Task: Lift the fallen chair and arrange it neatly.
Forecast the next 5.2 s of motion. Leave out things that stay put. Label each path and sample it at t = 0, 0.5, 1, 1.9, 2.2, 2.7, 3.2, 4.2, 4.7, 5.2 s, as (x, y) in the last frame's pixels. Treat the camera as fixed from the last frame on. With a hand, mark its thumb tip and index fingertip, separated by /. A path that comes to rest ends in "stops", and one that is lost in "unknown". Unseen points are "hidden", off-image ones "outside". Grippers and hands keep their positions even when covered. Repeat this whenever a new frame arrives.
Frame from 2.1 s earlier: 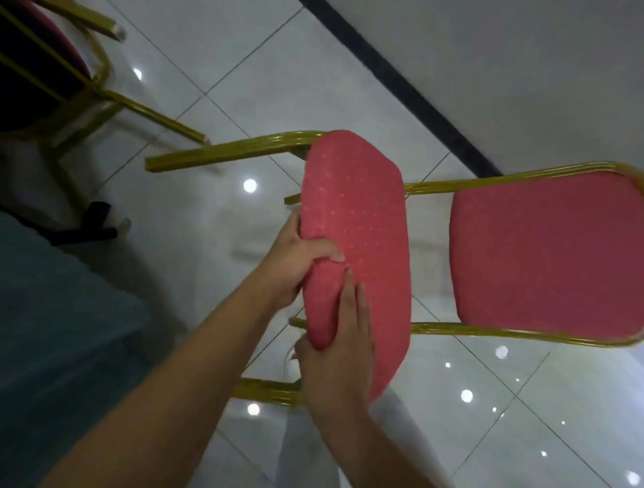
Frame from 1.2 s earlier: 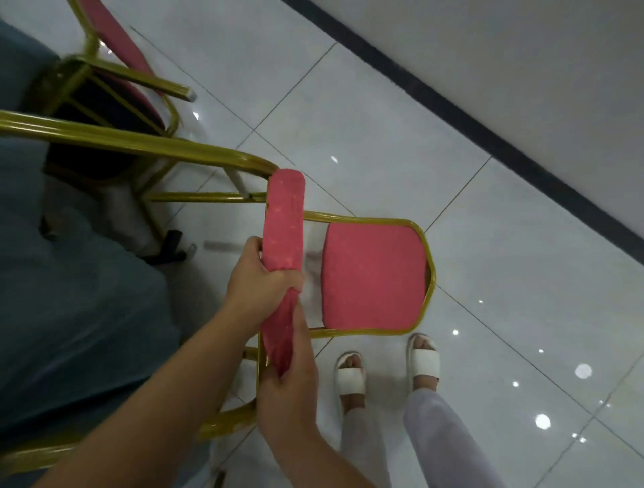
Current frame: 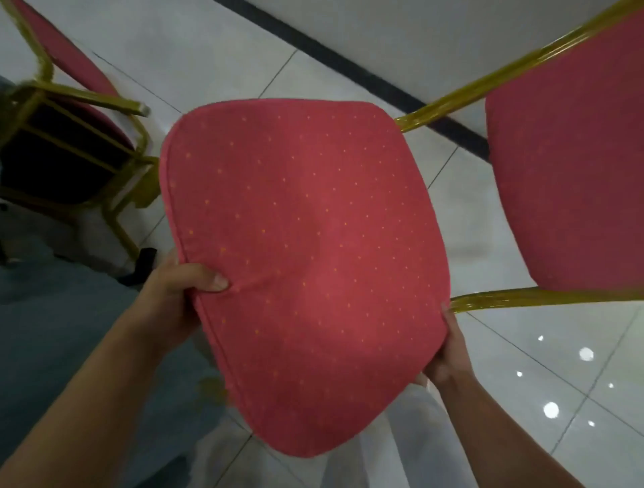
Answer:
red banquet chair with gold frame: (362, 252) (315, 248) (260, 276) (181, 202) stops
red banquet chair with gold frame: (70, 136) (70, 136) (70, 136) (70, 136) (70, 136) (70, 136) (70, 136) (70, 136) (70, 136) (76, 120)
left hand: (219, 292)/(245, 258) (209, 302)/(216, 297) (189, 342)/(159, 318) (197, 215)/(217, 124) unknown
right hand: (437, 301)/(413, 297) (373, 284)/(376, 276) (313, 347)/(318, 334) unknown

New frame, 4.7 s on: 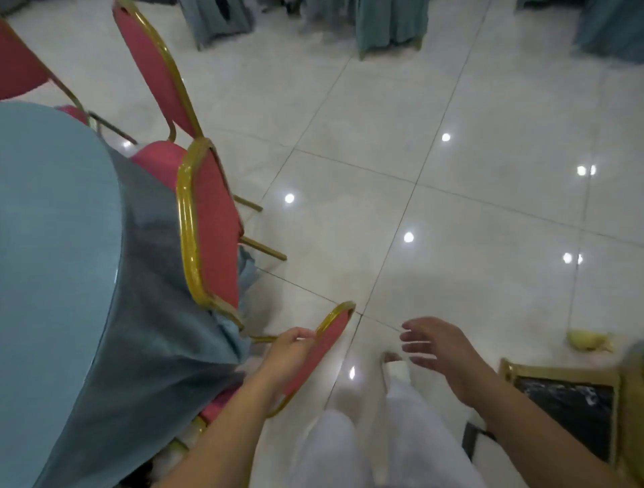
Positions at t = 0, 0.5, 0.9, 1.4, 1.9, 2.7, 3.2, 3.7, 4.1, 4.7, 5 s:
red banquet chair with gold frame: (307, 362) (256, 376) (251, 380) (248, 397) (204, 443) outside outside outside outside outside outside
left hand: (316, 342)/(318, 340) (349, 310)/(337, 304) (342, 312)/(338, 318) (313, 335)/(319, 324) outside/(153, 461) outside outside/(220, 444) (235, 385)/(204, 361) outside outside outside
right hand: (409, 325)/(402, 330) (399, 297)/(396, 298) (395, 320)/(392, 322) (367, 284)/(365, 285) (252, 335)/(233, 323) outside (287, 418)/(280, 374) (278, 305)/(263, 285) outside outside outside

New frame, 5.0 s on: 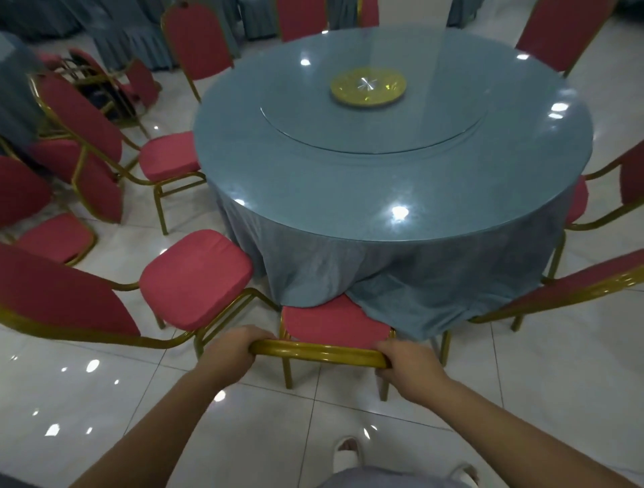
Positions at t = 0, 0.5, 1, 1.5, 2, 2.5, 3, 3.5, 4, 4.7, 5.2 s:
red banquet chair with gold frame: (332, 332) (332, 309) (325, 313) stops
red banquet chair with gold frame: (558, 292) (558, 292) (558, 292) (558, 292) (569, 292) (554, 290) (582, 340) (609, 352) (637, 399) outside outside
left hand: (255, 348)/(277, 341) (301, 336)/(292, 295) (551, 350)/(543, 312) outside outside (643, 274)/(639, 258) outside outside outside outside outside
right hand: (377, 368)/(371, 360) (373, 344)/(376, 308) (613, 365)/(624, 339) outside outside outside outside outside outside outside outside

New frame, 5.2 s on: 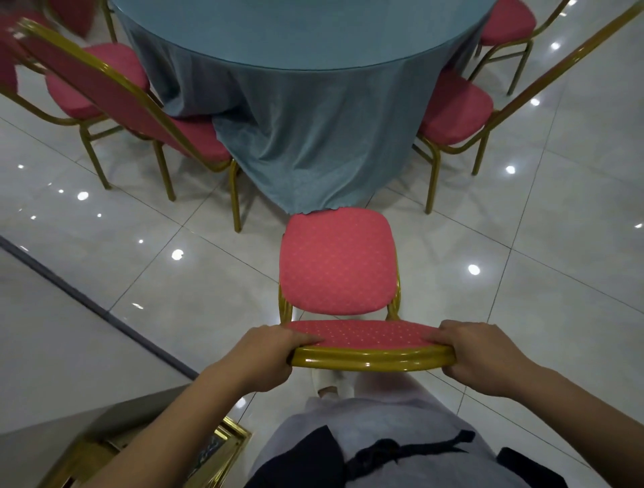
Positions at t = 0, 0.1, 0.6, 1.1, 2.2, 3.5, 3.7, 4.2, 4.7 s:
red banquet chair with gold frame: (342, 290) (343, 288) (340, 262) (337, 177) (345, 139) (402, 112) stops
red banquet chair with gold frame: (473, 111) (473, 111) (473, 111) (473, 111) (473, 111) (473, 111) (473, 111) (486, 105) (477, 104)
left hand: (292, 352)/(325, 330) (289, 343)/(324, 320) (288, 305)/(316, 290) (282, 178)/(296, 178) (328, 84)/(329, 86) (621, 42)/(603, 15) (621, 41)/(591, 23) (608, 46)/(611, 35) (593, 52)/(587, 50)
right hand: (435, 357)/(419, 342) (435, 348)/(416, 334) (421, 312)/(407, 302) (402, 185)/(394, 181) (396, 106)/(394, 101) outside outside outside (627, 24)/(632, 18)

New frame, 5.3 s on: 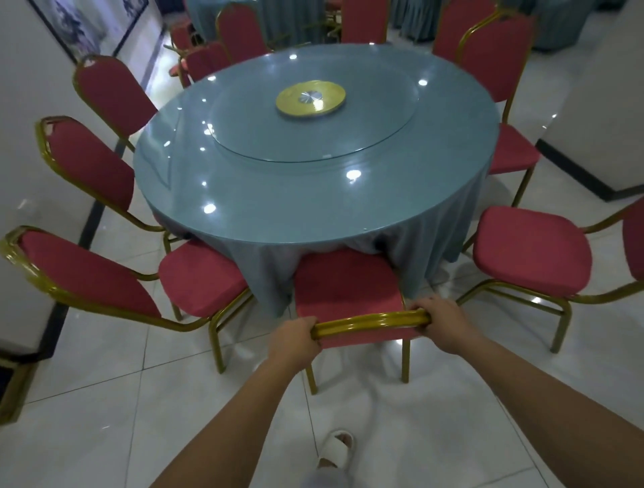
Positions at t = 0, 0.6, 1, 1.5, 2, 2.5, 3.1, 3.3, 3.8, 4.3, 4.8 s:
red banquet chair with gold frame: (553, 252) (553, 252) (553, 252) (553, 252) (553, 252) (568, 246) (564, 268) (545, 268) (479, 239) (475, 242) (459, 224)
left hand: (321, 343)/(318, 339) (476, 304)/(488, 291) outside outside outside outside outside outside (636, 210)/(639, 201) (615, 208)/(608, 196) outside/(634, 140)
right hand: (415, 331)/(408, 316) (552, 331)/(554, 321) outside outside outside outside outside outside outside (637, 166)/(635, 156) outside

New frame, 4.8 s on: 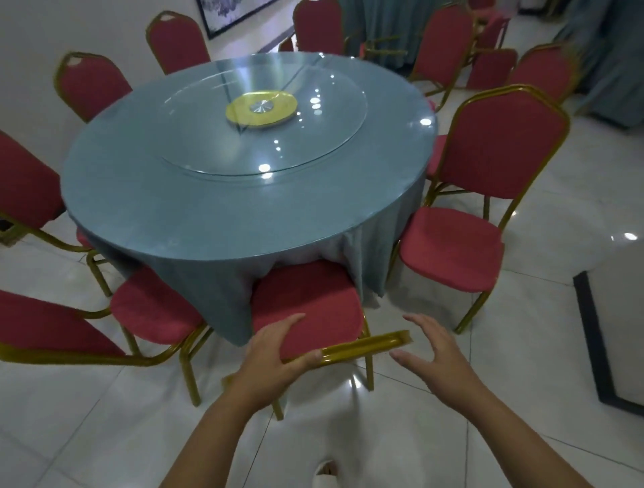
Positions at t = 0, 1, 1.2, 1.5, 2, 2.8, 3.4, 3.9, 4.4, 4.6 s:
red banquet chair with gold frame: (473, 211) (473, 211) (473, 211) (473, 211) (473, 211) (472, 203) (473, 210) (481, 234) stops
left hand: (321, 356)/(303, 314) (631, 247)/(635, 232) outside outside/(626, 140) (604, 106)/(561, 110) (554, 113)/(519, 109) (567, 122)/(543, 116) (626, 180)/(599, 171) (627, 179)/(597, 161) (614, 180)/(584, 166)
right hand: (389, 352)/(401, 314) outside outside outside outside (548, 71)/(542, 68) (505, 91)/(501, 103) (575, 123)/(560, 126) (554, 140)/(544, 143) (551, 136)/(547, 139)

